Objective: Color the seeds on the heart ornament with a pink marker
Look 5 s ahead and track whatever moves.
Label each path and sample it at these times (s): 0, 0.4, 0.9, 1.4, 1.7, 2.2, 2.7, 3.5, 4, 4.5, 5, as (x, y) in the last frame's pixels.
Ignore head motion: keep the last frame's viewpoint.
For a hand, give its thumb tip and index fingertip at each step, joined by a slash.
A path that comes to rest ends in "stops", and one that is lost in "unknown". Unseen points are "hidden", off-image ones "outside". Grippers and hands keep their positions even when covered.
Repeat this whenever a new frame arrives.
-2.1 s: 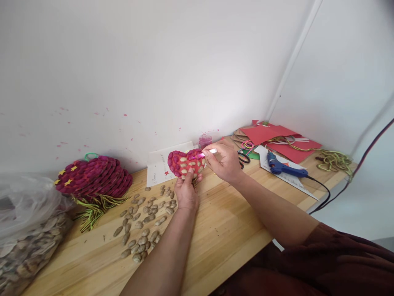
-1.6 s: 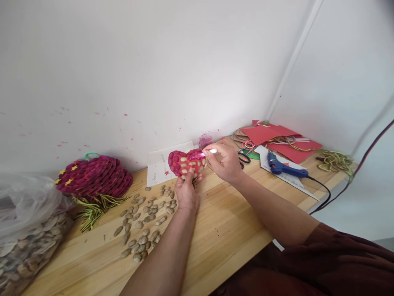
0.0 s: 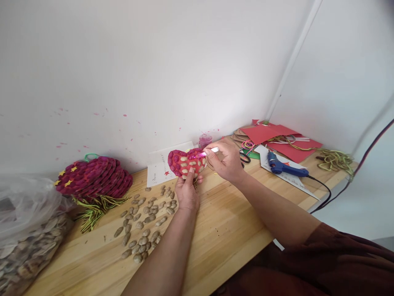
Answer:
pink and white marker: (207, 152) (207, 152) (211, 147) (207, 152) (204, 156) (205, 156) (203, 157) (203, 157) (203, 157) (205, 156) (215, 128)
right hand: (206, 149)/(206, 152) (205, 149)/(204, 152) (211, 143)/(209, 145) (207, 149)/(206, 151) (203, 153)/(203, 157) (203, 153)/(203, 156) (201, 157)/(200, 160) (202, 155)/(201, 158) (201, 156)/(200, 159) (203, 154)/(202, 157) (215, 123)/(214, 128)

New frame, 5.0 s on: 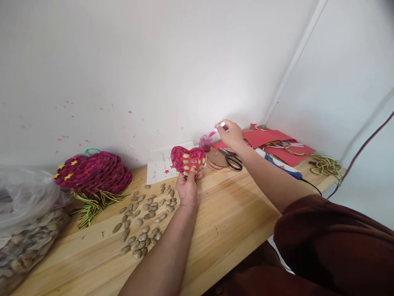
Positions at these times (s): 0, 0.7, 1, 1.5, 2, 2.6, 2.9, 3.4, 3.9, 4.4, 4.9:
pink and white marker: (216, 130) (207, 134) (208, 136) (210, 150) (208, 155) (207, 156) (208, 156) (209, 157) (208, 160) stops
right hand: (216, 125)/(215, 129) (205, 132)/(206, 136) (207, 133)/(208, 137) (209, 142)/(209, 149) (208, 151)/(205, 154) (208, 152)/(205, 155) (207, 153)/(205, 155) (208, 154)/(205, 156) (205, 158)/(204, 161) (203, 161)/(203, 163) (204, 162)/(204, 163)

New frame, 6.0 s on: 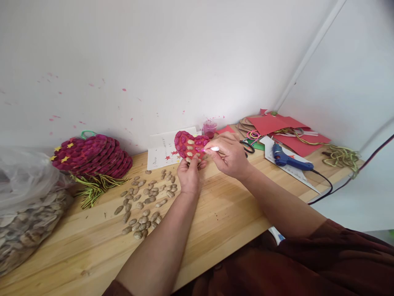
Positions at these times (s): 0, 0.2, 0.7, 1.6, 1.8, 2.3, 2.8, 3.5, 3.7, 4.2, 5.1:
pink and white marker: (210, 150) (211, 150) (213, 145) (213, 144) (214, 144) (215, 142) (215, 141) (214, 143) (212, 145) (213, 143) (216, 141)
right hand: (205, 149)/(206, 151) (207, 148)/(208, 150) (211, 143)/(210, 146) (213, 140)/(211, 143) (214, 140)/(211, 142) (215, 138)/(213, 141) (216, 137)/(214, 140) (214, 139)/(212, 142) (211, 142)/(209, 144) (214, 139)/(211, 141) (216, 138)/(213, 142)

